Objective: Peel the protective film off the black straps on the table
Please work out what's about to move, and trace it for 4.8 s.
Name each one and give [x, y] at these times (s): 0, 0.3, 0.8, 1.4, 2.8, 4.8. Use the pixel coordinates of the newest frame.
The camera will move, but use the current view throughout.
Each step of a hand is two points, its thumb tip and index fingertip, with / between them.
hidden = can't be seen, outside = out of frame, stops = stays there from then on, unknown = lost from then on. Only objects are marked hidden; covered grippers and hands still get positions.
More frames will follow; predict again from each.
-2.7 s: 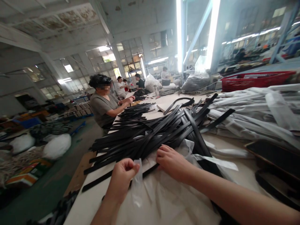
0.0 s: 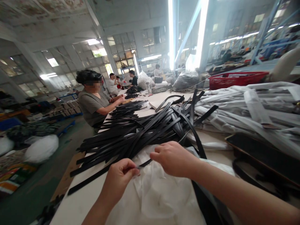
translucent plastic sleeve: [138, 189] [141, 193] [134, 190] [136, 202] [138, 200] [145, 187]
black strap: [171, 150] [172, 150] [164, 153] [158, 161] [155, 160] [150, 180]
left hand: [137, 168]/[136, 171] [145, 177]/[144, 182] [145, 174]/[140, 182] [149, 173]/[142, 181] [150, 167]/[144, 176] [150, 176]/[150, 187]
right hand: [164, 161]/[159, 162] [163, 171]/[159, 169] [155, 163]/[160, 164] [153, 150]/[160, 154] [154, 152]/[158, 153] [148, 158]/[154, 157]

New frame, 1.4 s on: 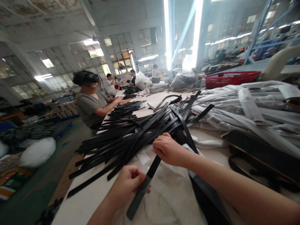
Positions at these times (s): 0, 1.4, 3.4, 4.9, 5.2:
translucent plastic sleeve: [137, 201] [138, 199] [144, 186] [142, 187] [126, 194]
black strap: [157, 160] [154, 160] [147, 179] [141, 188] [124, 196]
left hand: [148, 172]/[142, 181] [149, 166]/[144, 176] [149, 175]/[150, 186] [141, 176]/[151, 183] [116, 215]/[124, 192]
right hand: [152, 149]/[159, 154] [153, 152]/[157, 153] [148, 158]/[153, 157] [146, 154]/[151, 149] [153, 142]/[158, 138]

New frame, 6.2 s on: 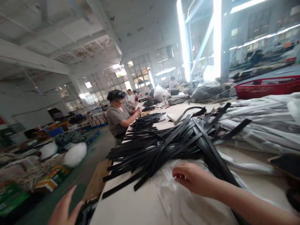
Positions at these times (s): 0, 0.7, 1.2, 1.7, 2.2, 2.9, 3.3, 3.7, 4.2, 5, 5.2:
translucent plastic sleeve: hidden [169, 170] [124, 185] [122, 207] outside [165, 187] [156, 193] [159, 208] [149, 208] [152, 204] [153, 209]
black strap: hidden hidden hidden hidden hidden hidden hidden [179, 155] [181, 153] [183, 164] [185, 167]
right hand: [179, 180]/[174, 180] [175, 168]/[169, 172] [171, 201]/[161, 180] [173, 193]/[164, 173] [183, 174]/[172, 171] [168, 180]/[173, 184] [169, 179]/[161, 166] [171, 170]/[171, 170] [182, 154]/[182, 155] [178, 169]/[179, 172] [177, 171]/[180, 174]

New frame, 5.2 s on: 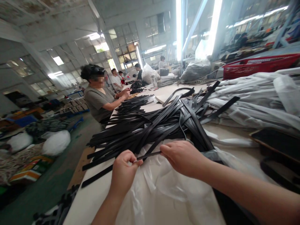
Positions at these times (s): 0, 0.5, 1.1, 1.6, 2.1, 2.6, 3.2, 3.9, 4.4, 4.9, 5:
translucent plastic sleeve: [135, 197] [136, 196] [149, 180] [149, 180] [147, 187] [147, 205] [148, 210] [147, 224] [149, 216] [150, 207] [150, 208]
black strap: [171, 149] [173, 148] [178, 149] [171, 147] [165, 154] [162, 160] [160, 170] [153, 198] [156, 193] [155, 184] [154, 186]
left hand: [140, 159]/[133, 166] [142, 159]/[137, 165] [150, 163]/[151, 165] [149, 164]/[149, 170] [156, 167]/[157, 179] [161, 168]/[161, 178] [159, 173]/[160, 183] [162, 179]/[170, 189] [161, 177]/[166, 191] [161, 175]/[163, 186] [162, 174]/[163, 186]
right hand: [162, 154]/[165, 156] [163, 153]/[167, 155] [171, 158]/[170, 159] [163, 155]/[166, 157] [162, 152]/[167, 154] [163, 148]/[163, 150] [165, 132]/[167, 140] [167, 131]/[170, 139] [167, 134]/[165, 146] [160, 151]/[159, 159] [157, 159]/[156, 166]

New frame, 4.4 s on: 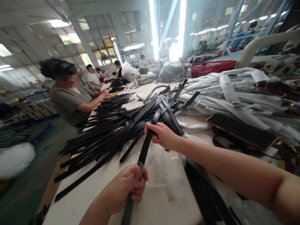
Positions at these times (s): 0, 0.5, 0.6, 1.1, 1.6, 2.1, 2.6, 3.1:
translucent plastic sleeve: [130, 203] [131, 195] [131, 196] [129, 199] [127, 204] outside hidden hidden
black strap: [136, 181] [135, 174] [134, 176] [130, 196] [127, 205] outside hidden hidden
left hand: [140, 166]/[146, 178] [140, 164]/[144, 175] [140, 164]/[143, 175] [138, 163]/[142, 175] [130, 155]/[142, 173] [135, 208]/[140, 200] unknown
right hand: [145, 127]/[144, 139] [138, 144]/[139, 151] [135, 151]/[137, 158] [136, 151]/[144, 159] [136, 161]/[140, 164] [140, 149]/[150, 154] [140, 166]/[142, 166] [144, 155]/[142, 157]

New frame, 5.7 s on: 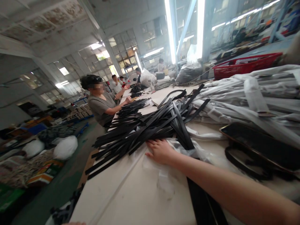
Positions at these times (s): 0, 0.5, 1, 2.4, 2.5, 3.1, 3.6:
translucent plastic sleeve: hidden hidden [106, 210] [145, 166] [145, 166] [134, 177] [131, 176]
black strap: [159, 131] [159, 131] hidden hidden hidden [164, 129] [170, 126]
right hand: [145, 153]/[146, 142] [151, 145]/[156, 140] [153, 143]/[158, 148] [147, 156]/[145, 154] [146, 153]/[143, 150] [150, 144]/[148, 145] [153, 142]/[152, 141]

